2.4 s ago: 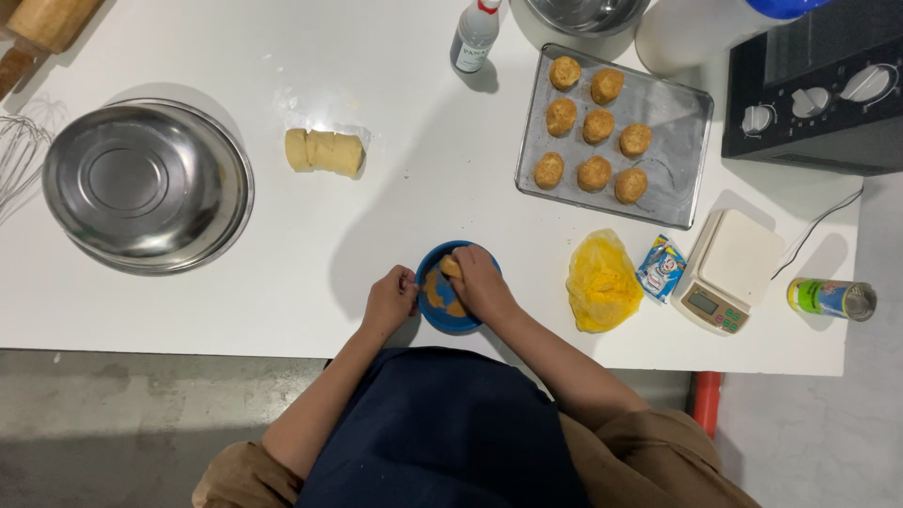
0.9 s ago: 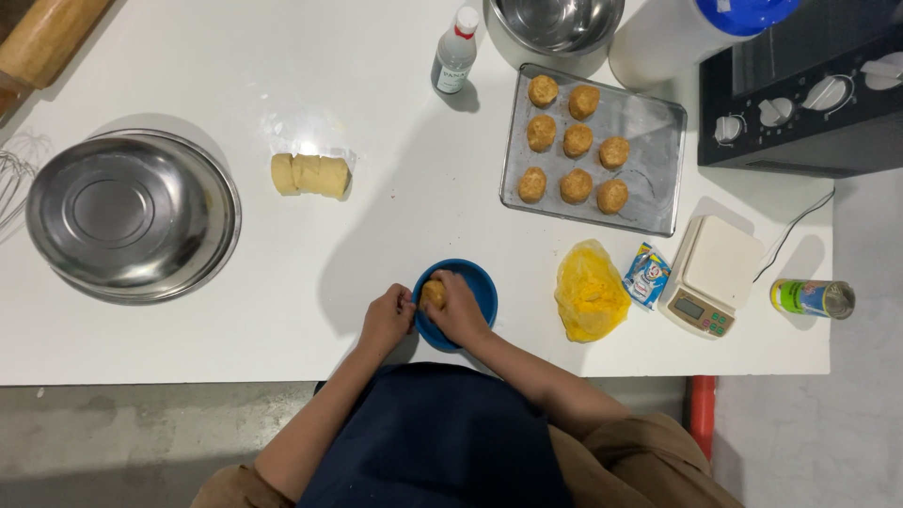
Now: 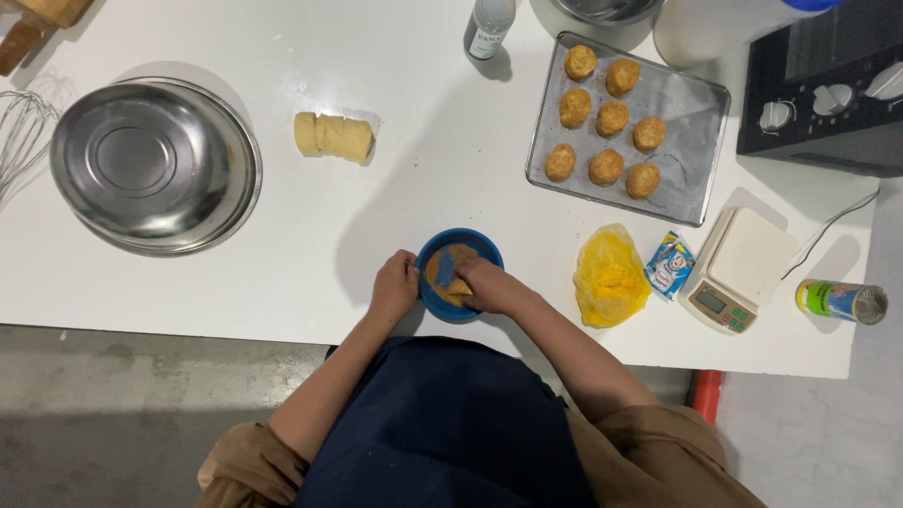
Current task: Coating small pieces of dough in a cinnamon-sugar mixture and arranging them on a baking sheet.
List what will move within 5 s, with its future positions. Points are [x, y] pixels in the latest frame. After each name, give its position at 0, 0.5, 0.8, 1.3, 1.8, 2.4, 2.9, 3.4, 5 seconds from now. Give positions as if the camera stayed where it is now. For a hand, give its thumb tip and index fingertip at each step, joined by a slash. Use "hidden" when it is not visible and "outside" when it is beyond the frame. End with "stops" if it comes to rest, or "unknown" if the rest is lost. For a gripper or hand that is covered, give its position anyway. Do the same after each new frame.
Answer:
round dough piece: [459, 285] [440, 274] [444, 262] [443, 286] [446, 284] [448, 265] [450, 276] [444, 275] [533, 246]
left hand: [414, 266]/[413, 261] [414, 268]/[413, 263] [414, 268]/[413, 264] [416, 269]/[414, 264] [416, 266]/[415, 263] [414, 267]/[412, 264] [413, 272]/[411, 265] [416, 268]/[416, 263] [375, 250]/[372, 248]
right hand: [465, 301]/[456, 277] [430, 282]/[442, 264] [438, 268]/[449, 243] [444, 294]/[433, 275] [449, 295]/[448, 266] [456, 273]/[458, 248] [455, 293]/[440, 264] [447, 290]/[450, 266] [530, 235]/[522, 225]

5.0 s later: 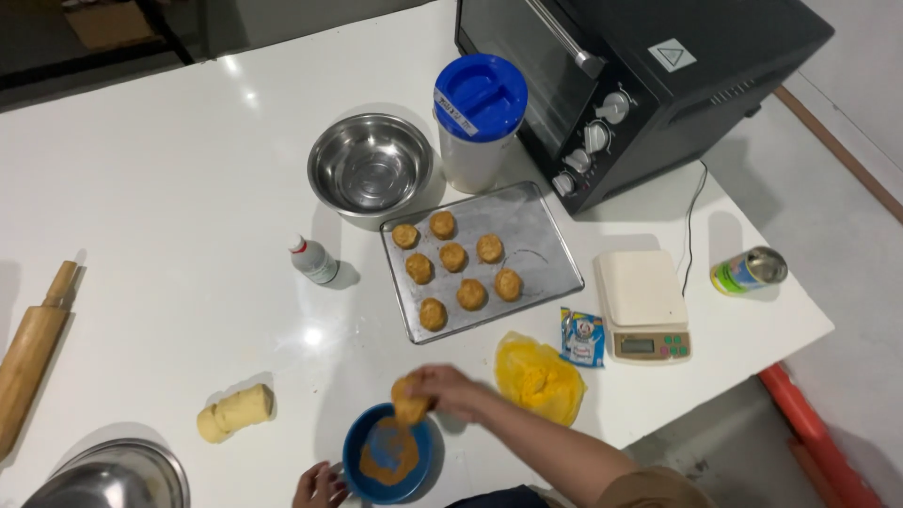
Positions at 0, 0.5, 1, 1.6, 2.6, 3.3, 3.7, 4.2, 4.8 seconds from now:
round dough piece: [409, 399] [472, 216] [466, 210] stops
round dough piece: [257, 404] [257, 404] [257, 404] [257, 404] [256, 424] [330, 432] [381, 442] [398, 444] [402, 443]
right hand: [408, 387]/[405, 378] [469, 209]/[475, 206] [492, 196]/[492, 194] [308, 379]/[306, 362] [246, 428]/[262, 397] [329, 431]/[326, 397] [381, 443]/[384, 428] [410, 441]/[399, 419] [411, 444]/[403, 426]

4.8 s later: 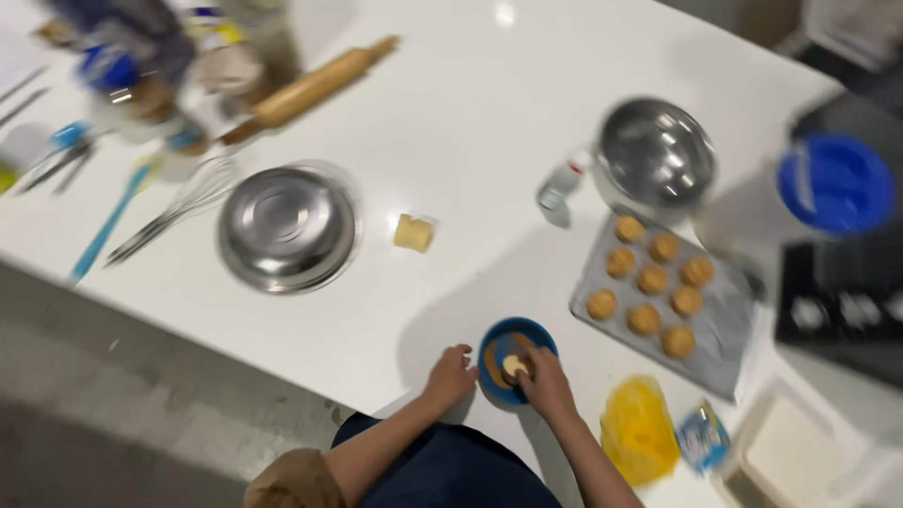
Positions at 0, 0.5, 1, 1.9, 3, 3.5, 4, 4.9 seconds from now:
round dough piece: [514, 365] [500, 360] [488, 347] [484, 349] [471, 370] [463, 354] [464, 352] [470, 359]
clear jar of cinnamon sugar: [155, 111] [155, 111] [155, 111] [155, 111] [177, 108] hidden hidden [391, 336]
blue jar lid with tape label: [110, 68] [110, 68] hidden hidden [146, 74] hidden hidden [381, 320]
left hand: [474, 368]/[468, 350] [474, 360]/[471, 346] [457, 366]/[456, 357] [447, 357]/[448, 347] [172, 127]/[141, 113] unknown
right hand: [518, 373]/[521, 356] [502, 376]/[508, 351] [494, 358]/[504, 342] [488, 362]/[495, 343] [445, 357]/[472, 348] [434, 336]/[464, 324] [462, 335]/[474, 321] [452, 376]/[450, 355]

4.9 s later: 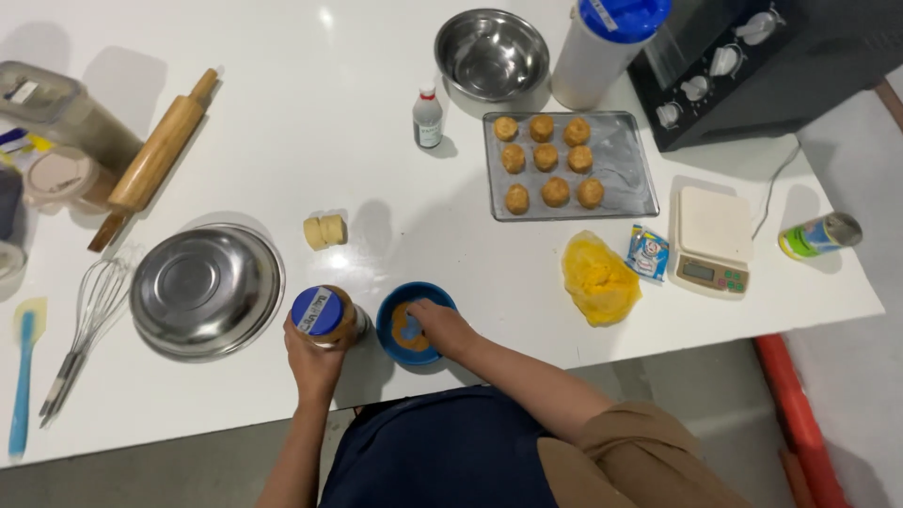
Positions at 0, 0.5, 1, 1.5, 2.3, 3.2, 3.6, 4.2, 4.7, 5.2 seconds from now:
round dough piece: [439, 315] [442, 317] [442, 317] [442, 317] [442, 317] [442, 317] [440, 311] [428, 331] [437, 345] [432, 348]
clear jar of cinnamon sugar: [339, 322] [354, 329] [305, 342] [410, 360] [387, 360] [217, 321] [201, 323] stops
blue jar lid with tape label: [317, 310] [341, 312] [255, 303] [207, 298] [252, 320] [204, 312] [155, 317] stops
left hand: [356, 330]/[297, 307] [358, 330]/[354, 289] [288, 315]/[287, 269] [237, 300]/[247, 270] [286, 336]/[283, 289] [243, 325]/[228, 288] [265, 320]/[242, 279] [393, 369]/[377, 346] [391, 362]/[380, 343] [391, 360]/[383, 341]
right hand: [420, 330]/[408, 314] [382, 348]/[374, 299] [297, 367]/[324, 303] [404, 369]/[439, 342] [378, 377]/[412, 330] [280, 362]/[283, 306] [414, 327]/[430, 292] [403, 345]/[417, 307] [412, 355]/[425, 317] [399, 349]/[412, 324]

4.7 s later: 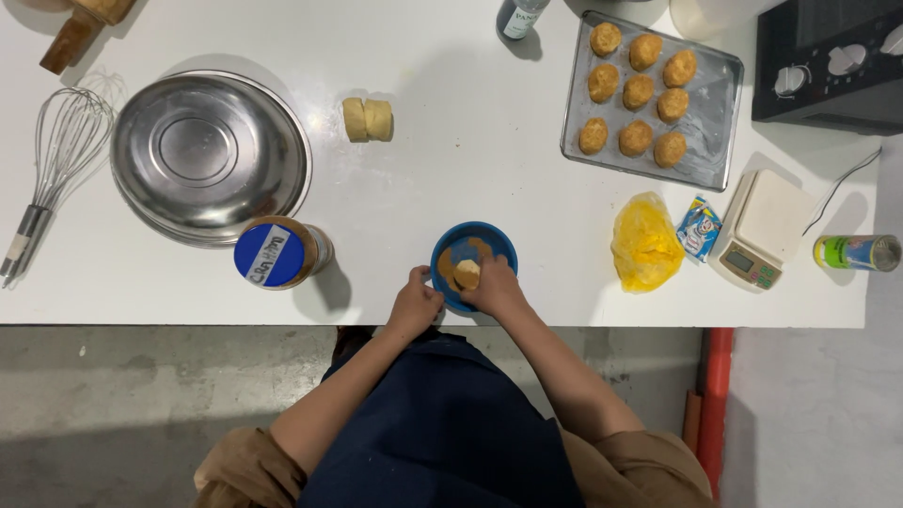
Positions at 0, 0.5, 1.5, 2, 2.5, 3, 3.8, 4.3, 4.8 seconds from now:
round dough piece: [467, 274] [462, 276] [454, 269] [447, 269] [454, 273] [458, 262] [462, 270] [460, 265] [467, 270]
right hand: [462, 294]/[482, 257] [452, 285]/[468, 260] [444, 283]/[463, 261] [444, 274]/[464, 252] [462, 271]/[475, 252] [450, 275]/[468, 244] [460, 279]/[466, 249] [449, 276]/[474, 242] [470, 278]/[479, 253]

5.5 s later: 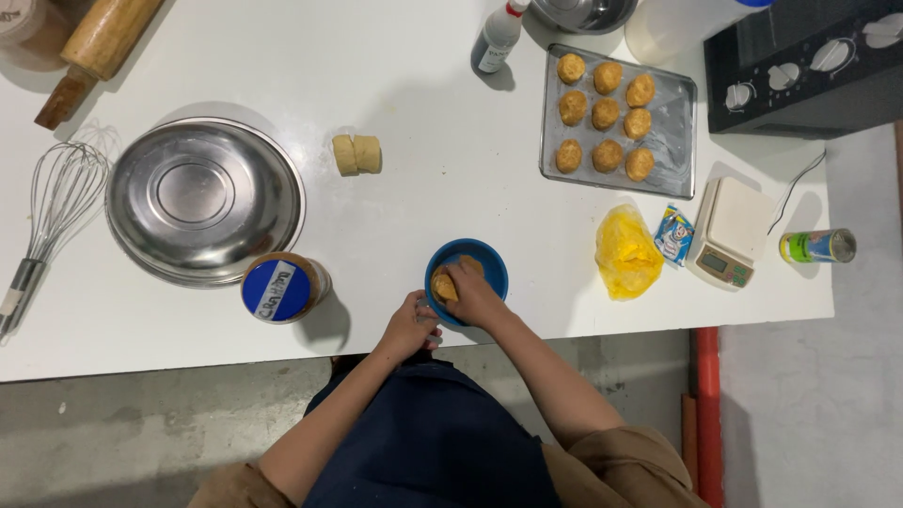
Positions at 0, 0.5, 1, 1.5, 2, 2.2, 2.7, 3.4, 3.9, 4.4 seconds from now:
round dough piece: [446, 285] [459, 285] [461, 292] [455, 287] [449, 285] [444, 280] [450, 283] [455, 271] [476, 280] [643, 199]
left hand: [433, 321]/[427, 292] [433, 319]/[426, 289] [431, 317]/[421, 289] [437, 317]/[426, 291] [433, 312]/[426, 293] [430, 309]/[426, 291] [429, 307]/[428, 290] [431, 298]/[428, 283] [420, 280]/[416, 271] [384, 282]/[372, 273]
right hand: [447, 302]/[447, 268] [461, 285]/[452, 268] [460, 307]/[452, 278] [446, 298]/[460, 267] [444, 303]/[448, 265] [441, 292]/[447, 260] [445, 296]/[451, 268] [447, 274]/[457, 263] [480, 277]/[470, 271] [645, 191]/[637, 194]

